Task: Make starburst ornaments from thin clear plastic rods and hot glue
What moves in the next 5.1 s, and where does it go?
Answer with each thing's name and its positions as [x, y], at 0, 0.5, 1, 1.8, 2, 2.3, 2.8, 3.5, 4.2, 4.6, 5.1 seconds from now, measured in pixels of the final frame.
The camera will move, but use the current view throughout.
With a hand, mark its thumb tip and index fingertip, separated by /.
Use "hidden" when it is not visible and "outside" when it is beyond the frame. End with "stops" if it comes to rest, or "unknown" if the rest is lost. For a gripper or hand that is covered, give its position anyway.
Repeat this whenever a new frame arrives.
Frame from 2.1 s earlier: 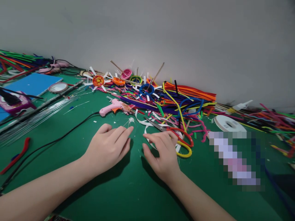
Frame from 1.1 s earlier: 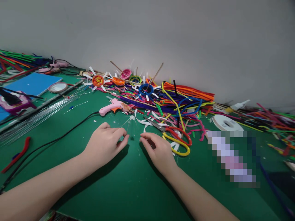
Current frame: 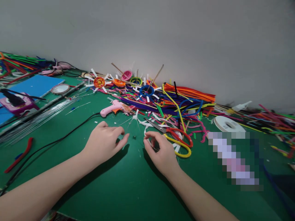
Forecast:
long yellow pipe cleaner: [177, 106] [177, 106] [177, 106] [177, 106] [178, 106] [180, 107] [184, 107] stops
left hand: [127, 134]/[121, 136] [125, 132]/[115, 146] [113, 131]/[101, 146] [109, 110]/[108, 106] [110, 110]/[108, 107] [110, 110]/[108, 108] [109, 109]/[108, 107] [114, 113]/[110, 107] [118, 110]/[113, 106] [117, 110]/[112, 108] [116, 110]/[111, 109]
right hand: [146, 140]/[145, 135] [157, 136]/[153, 134] [195, 119]/[189, 119] [186, 132]/[182, 130] [187, 131]/[183, 129] [195, 129]/[189, 128] [208, 123]/[203, 119] [157, 115]/[156, 116] [164, 118]/[162, 121] [161, 120]/[159, 122] [160, 119]/[158, 121]

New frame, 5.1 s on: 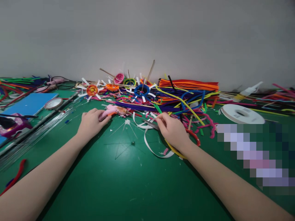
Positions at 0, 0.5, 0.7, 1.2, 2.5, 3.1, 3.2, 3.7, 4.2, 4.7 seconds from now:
left hand: [109, 116]/[105, 116] [110, 117]/[102, 121] [110, 116]/[101, 122] [109, 116]/[101, 122] [109, 116]/[102, 121] [109, 117]/[103, 121] [109, 116]/[103, 121] [110, 117]/[106, 117] stops

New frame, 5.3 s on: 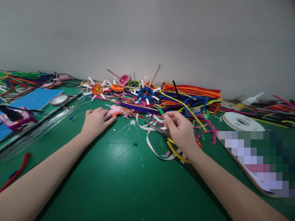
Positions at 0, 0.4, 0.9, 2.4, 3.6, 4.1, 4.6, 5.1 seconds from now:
thin clear plastic rod: [151, 112] [147, 120] [129, 143] [131, 140] [131, 141] [131, 140] [131, 140] [132, 143]
right hand: [165, 116]/[163, 119] [145, 136]/[145, 143] [124, 163]/[125, 168] [124, 159]/[126, 162] [125, 160]/[126, 163] [126, 161]/[126, 164] [126, 161]/[126, 162] [128, 158]/[136, 159]

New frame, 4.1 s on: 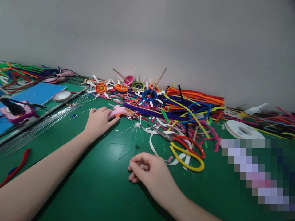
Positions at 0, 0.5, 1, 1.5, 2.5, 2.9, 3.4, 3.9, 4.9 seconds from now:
left hand: [118, 117]/[113, 115] [118, 117]/[112, 116] [119, 117]/[113, 116] [118, 118]/[113, 115] [118, 138]/[116, 146] [122, 140]/[119, 145] [128, 146]/[125, 150] [127, 146]/[125, 151] [126, 143]/[123, 144]
right hand: [129, 164]/[129, 167] [129, 164]/[128, 165] [131, 161]/[140, 162] [128, 175]/[143, 185] [160, 154]/[158, 158] [155, 147]/[152, 148] [150, 147]/[148, 149] [150, 150]/[147, 152] [149, 147]/[147, 150]

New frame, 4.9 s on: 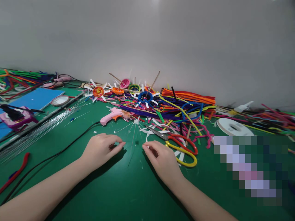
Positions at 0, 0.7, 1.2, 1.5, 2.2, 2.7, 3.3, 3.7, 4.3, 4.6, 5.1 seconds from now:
thin clear plastic rod: [132, 145] [132, 145] [133, 140] [133, 140] [132, 140] [132, 140] [132, 140] [132, 140] [131, 145] stops
left hand: [123, 143]/[121, 145] [130, 154]/[128, 157] [129, 155]/[126, 162] [127, 155]/[125, 164] [127, 155]/[123, 164] [128, 157]/[123, 165] [128, 155]/[120, 164] [128, 155]/[122, 164] [107, 128]/[106, 135] [105, 119]/[104, 117] [111, 116]/[107, 121]
right hand: [145, 146]/[143, 149] [145, 145]/[143, 148] [145, 146]/[143, 149] [146, 146]/[143, 149] [146, 145]/[143, 149] [145, 146]/[143, 149] [145, 146]/[143, 149] [145, 146]/[144, 147] [148, 148]/[152, 157] [150, 148]/[151, 157] [151, 148]/[150, 155]

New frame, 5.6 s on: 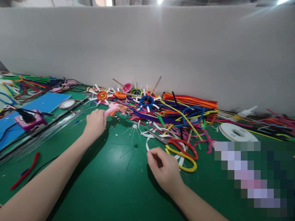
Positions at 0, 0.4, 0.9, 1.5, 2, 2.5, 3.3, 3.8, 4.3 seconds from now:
left hand: [107, 114]/[106, 115] [108, 112]/[106, 110] [112, 115]/[106, 109] [107, 114]/[102, 105] stops
right hand: [149, 153]/[149, 161] [149, 153]/[148, 161] [146, 159]/[145, 167] [145, 160]/[145, 167] [144, 162]/[144, 168] [144, 161]/[144, 168] [144, 161]/[144, 168] [144, 161]/[144, 168] [136, 170]/[129, 158]

